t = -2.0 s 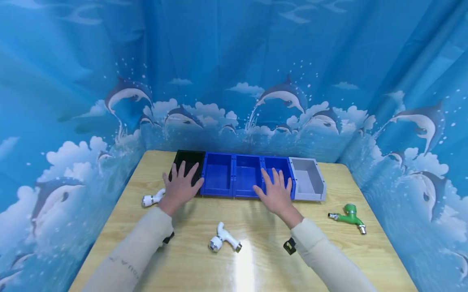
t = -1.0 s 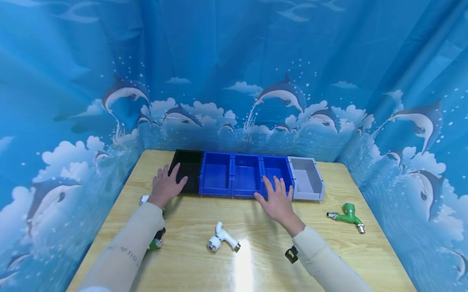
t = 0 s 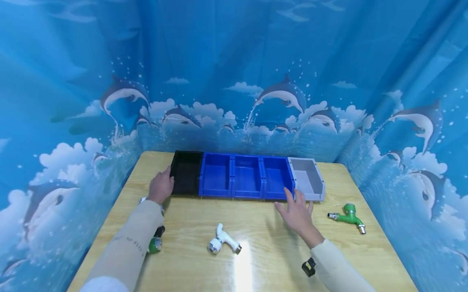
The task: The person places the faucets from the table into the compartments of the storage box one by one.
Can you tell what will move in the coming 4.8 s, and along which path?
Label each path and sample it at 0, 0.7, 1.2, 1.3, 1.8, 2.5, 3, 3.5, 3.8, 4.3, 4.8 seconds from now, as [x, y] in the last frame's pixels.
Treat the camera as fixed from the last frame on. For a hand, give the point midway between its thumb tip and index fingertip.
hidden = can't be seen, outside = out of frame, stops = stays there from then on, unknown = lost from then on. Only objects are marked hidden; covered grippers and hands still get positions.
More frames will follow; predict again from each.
dark red faucet: hidden [319, 254] [319, 254] [319, 254] [319, 254] [319, 254] [319, 254] [319, 248] [319, 248] [318, 248] [319, 244]
right hand: [281, 195] [300, 203] [307, 212] [309, 215] [309, 226] [310, 236] [309, 247] [313, 250] [315, 250] [314, 250] [316, 244]

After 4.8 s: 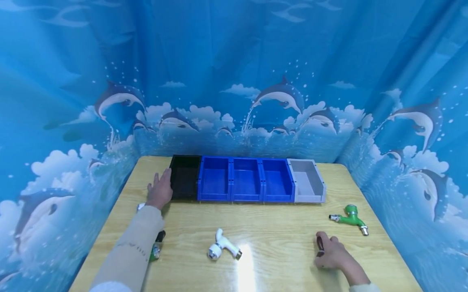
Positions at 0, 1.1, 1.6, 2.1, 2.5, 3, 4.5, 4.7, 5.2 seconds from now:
dark red faucet: [321, 247] [315, 214] [313, 200] [312, 190] [311, 185] [309, 179] [306, 170] stops
right hand: [317, 248] [312, 212] [310, 200] [307, 190] [307, 185] [304, 183] [301, 172] [302, 172] [305, 169]

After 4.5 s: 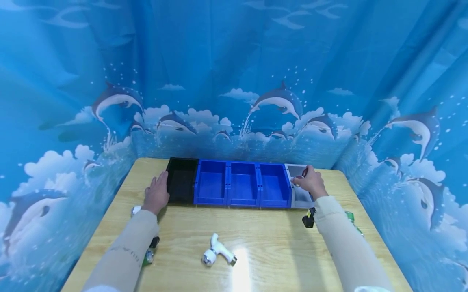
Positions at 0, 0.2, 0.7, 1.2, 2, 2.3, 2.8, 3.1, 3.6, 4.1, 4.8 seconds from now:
dark red faucet: [303, 175] [305, 175] [305, 175] [305, 179] [301, 184] [301, 184] stops
right hand: [299, 177] [300, 177] [302, 174] [303, 177] [298, 184] stops

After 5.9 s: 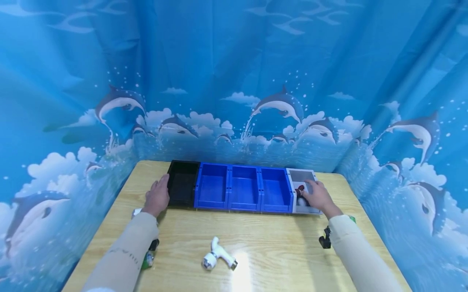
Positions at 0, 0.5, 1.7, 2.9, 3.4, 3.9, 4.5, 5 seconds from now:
right hand: [304, 186] [318, 189] [340, 201] [339, 223] [340, 224] unknown

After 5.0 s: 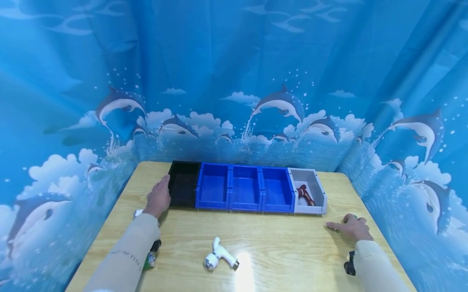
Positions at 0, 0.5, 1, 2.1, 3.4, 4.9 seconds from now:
green faucet: [350, 223] [350, 221] hidden [343, 207] [315, 184] [284, 180]
right hand: [337, 223] [336, 223] [338, 220] [334, 204] [307, 181] [273, 179]

